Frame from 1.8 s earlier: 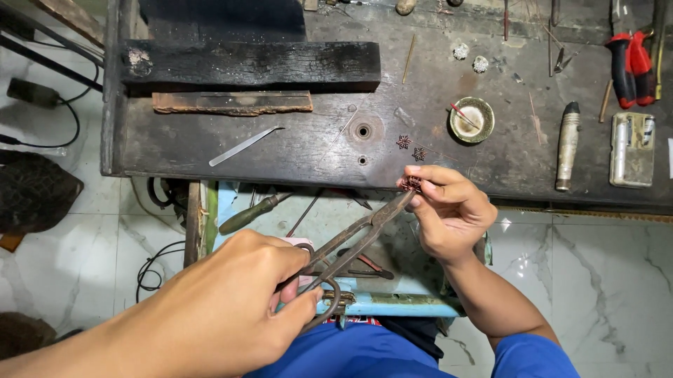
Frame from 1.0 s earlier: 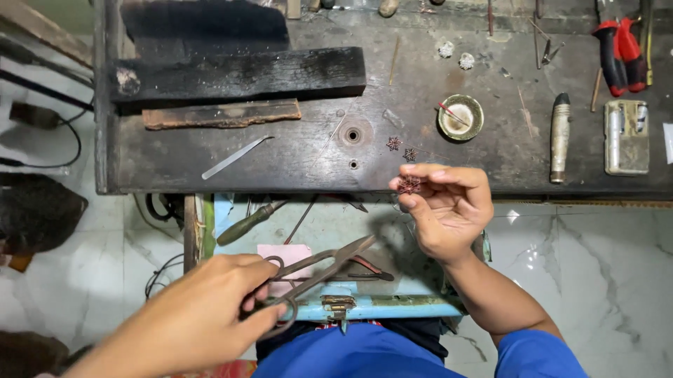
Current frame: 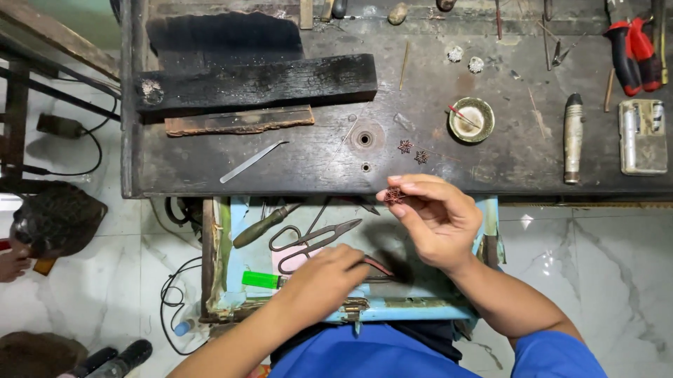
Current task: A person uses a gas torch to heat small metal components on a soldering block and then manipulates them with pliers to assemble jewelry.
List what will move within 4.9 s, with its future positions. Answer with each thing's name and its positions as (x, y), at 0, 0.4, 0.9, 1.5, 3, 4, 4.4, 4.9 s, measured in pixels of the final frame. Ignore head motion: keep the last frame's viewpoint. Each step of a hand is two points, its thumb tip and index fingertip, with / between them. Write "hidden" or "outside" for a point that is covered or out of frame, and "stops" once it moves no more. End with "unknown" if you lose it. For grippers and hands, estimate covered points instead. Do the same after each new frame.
copper flower ornament: (394, 195) (402, 195) (411, 193) (404, 184) (392, 166) stops
small pliers with worn red-black handles: (376, 269) (378, 275) (380, 282) (350, 194) (371, 259) (363, 253) stops
thin copper wire: hidden hidden hidden hidden hidden hidden (340, 173) (340, 153)
short dark metal rod: (548, 9) (548, 9) (548, 9) (548, 9) (548, 9) (548, 9) (548, 9) outside
left hand: (350, 283)/(365, 268) (379, 271)/(381, 269) (386, 277)/(387, 278) (353, 219)/(362, 167) (359, 267)/(370, 254) (324, 200)/(322, 196) (299, 200)/(296, 196) (320, 205)/(329, 191)
right hand: (395, 208)/(406, 189) (402, 207)/(424, 186) (415, 201)/(428, 184) (408, 195)/(417, 179) (478, 147)/(479, 139) (479, 221)/(484, 204) (486, 191)/(499, 168) outside

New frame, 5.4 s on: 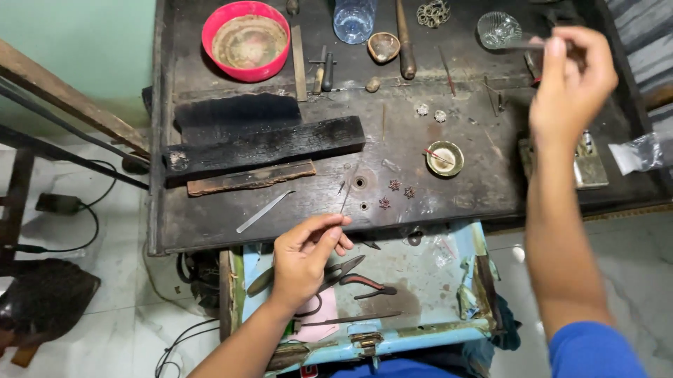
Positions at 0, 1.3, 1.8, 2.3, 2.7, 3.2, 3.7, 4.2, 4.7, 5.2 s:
thin copper wire: (348, 189) (369, 243) (359, 240) (361, 237) (363, 239) (362, 238) (360, 235) (361, 235) stops
short dark metal rod: (529, 44) (389, 220) (364, 230) (364, 230) (364, 231) (363, 231) (360, 231) (359, 231) (361, 229) (362, 235)
left hand: (338, 231)/(344, 219) (369, 250)/(371, 234) (357, 240)/(361, 230) (354, 237)/(358, 230) (355, 238)/(359, 232) (355, 240)/(359, 232) (355, 239)/(359, 231) (356, 240)/(360, 230) (356, 242)/(360, 229) (359, 245)/(361, 234)
right hand: (554, 42)/(556, 37) (394, 223)/(393, 216) (372, 235)/(366, 222) (370, 232)/(361, 238) (369, 234)/(365, 245) (371, 234)/(365, 244) (370, 232)/(366, 243) (370, 232)/(366, 243) (370, 229)/(366, 240) (371, 231)/(371, 251)

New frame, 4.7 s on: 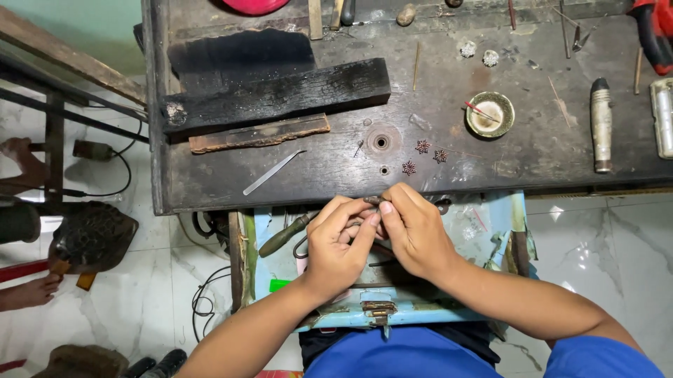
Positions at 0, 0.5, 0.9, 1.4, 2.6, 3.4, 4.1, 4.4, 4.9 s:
thin copper wire: (379, 207) (380, 213) (380, 215) (384, 221) (316, 214) (381, 227) (379, 216) (379, 214) (383, 219)
short dark metal rod: (377, 201) (378, 207) (380, 209) (382, 220) (383, 244) (380, 228) (382, 213) (382, 209) (378, 214)
left hand: (371, 215)/(376, 201) (374, 219)/(377, 207) (377, 221)/(379, 211) (380, 225)/(382, 219) (374, 246)/(376, 242) (373, 235)/(376, 223) (373, 223)/(376, 210) (372, 219)/(376, 208) (376, 217)/(371, 212)
right hand: (388, 202)/(383, 212) (389, 205)/(388, 225) (389, 205)/(391, 230) (392, 215)/(396, 236) (400, 238)/(392, 255) (391, 237)/(388, 220) (390, 215)/(384, 209) (390, 211)/(384, 205) (392, 213)/(382, 216)

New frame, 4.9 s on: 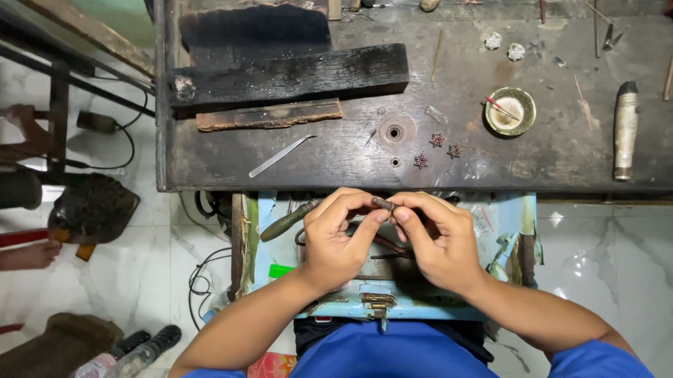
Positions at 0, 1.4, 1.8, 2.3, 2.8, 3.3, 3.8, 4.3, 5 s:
copper flower ornament: (421, 161) (421, 161) (421, 161) (421, 161) (408, 192) (403, 205) stops
thin copper wire: (390, 210) (384, 213) (376, 205) (381, 194) (388, 197) (391, 203) stops
short dark metal rod: (387, 205) (398, 213) (543, 185) (569, 135) stops
left hand: (383, 207)/(379, 202) (374, 214)/(376, 218) (367, 208)/(374, 206) (369, 197)/(373, 196) (370, 203)/(375, 203) (379, 207)/(384, 209) stops
right hand: (400, 205)/(389, 207) (393, 223)/(393, 203) (509, 171)/(510, 161) (498, 158)/(502, 144) (411, 194)/(408, 184) (413, 205)/(408, 196) stops

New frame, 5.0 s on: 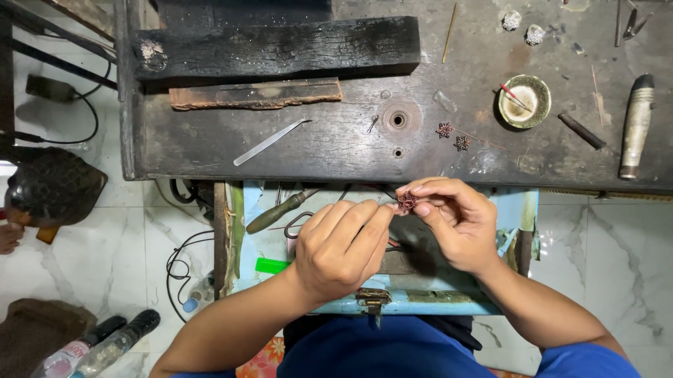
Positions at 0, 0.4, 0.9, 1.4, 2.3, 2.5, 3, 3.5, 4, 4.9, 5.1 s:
large iron shears: (296, 226) (296, 226) (296, 226) (312, 227) (348, 230) (383, 232) (395, 215) (389, 217) (402, 228) (409, 231) (404, 228)
copper flower ornament: (407, 202) (406, 201) (419, 167) stops
thin copper wire: (399, 207) (399, 207) (400, 199) (399, 190) (472, 193) (442, 136) (434, 119) (418, 106) (486, 179) (475, 203) (473, 205)
left hand: (385, 211)/(388, 211) (383, 211)/(389, 210) (380, 202)/(386, 201) (379, 218)/(382, 216) (325, 255)/(321, 238) (379, 271)/(373, 259) (391, 247)/(379, 244) (386, 249)/(394, 235) (392, 264)/(383, 255) (378, 251)/(382, 237) (379, 244)/(378, 234)
right hand: (418, 204)/(416, 194) (417, 204)/(415, 191) (428, 175)/(431, 159) (444, 167)/(446, 161) (477, 178)/(477, 176) (471, 177)/(479, 180) (483, 167)/(493, 174) (466, 175)/(493, 194) (485, 194)/(490, 190) (479, 213)/(513, 206) (480, 214)/(511, 203)

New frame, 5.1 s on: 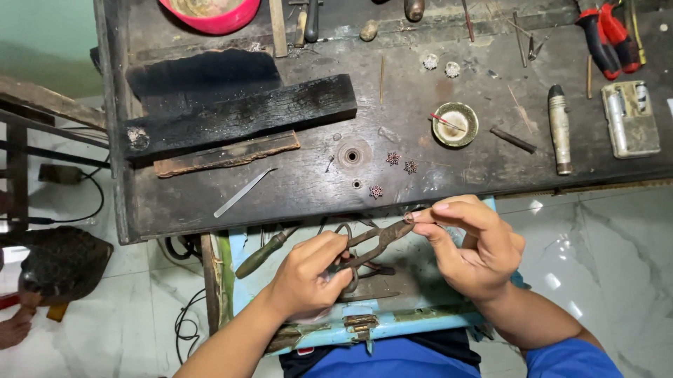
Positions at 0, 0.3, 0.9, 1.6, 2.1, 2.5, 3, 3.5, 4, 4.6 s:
large iron shears: (366, 248) (346, 241) (372, 261) (367, 263) (370, 260) (373, 257) (362, 269) (303, 266) (300, 260) (300, 260)
small pliers with worn red-black handles: (371, 270) (371, 270) (371, 270) (371, 270) (371, 270) (371, 270) (371, 270) (371, 270) (371, 270) (350, 292)
thin copper wire: (412, 217) (422, 220) (478, 273) (472, 276) (476, 269) (481, 260) (489, 247) (400, 243) (387, 251) (380, 233)
left hand: (347, 265)/(345, 257) (352, 262)/(349, 251) (356, 270)/(361, 262) (350, 265)/(365, 245) (358, 267)/(371, 250) (359, 266)/(370, 256) (349, 289)/(351, 250) (294, 284)/(286, 268) (346, 283)/(348, 270) (337, 289)/(341, 288)
right hand: (420, 224)/(441, 211) (407, 287)/(410, 283) (412, 267)/(426, 260) (410, 270)/(423, 265) (409, 259)/(424, 258) (410, 243)/(425, 245) (425, 221)/(438, 221) (390, 269)/(393, 267) (397, 263)/(404, 262) (410, 243)/(404, 242)

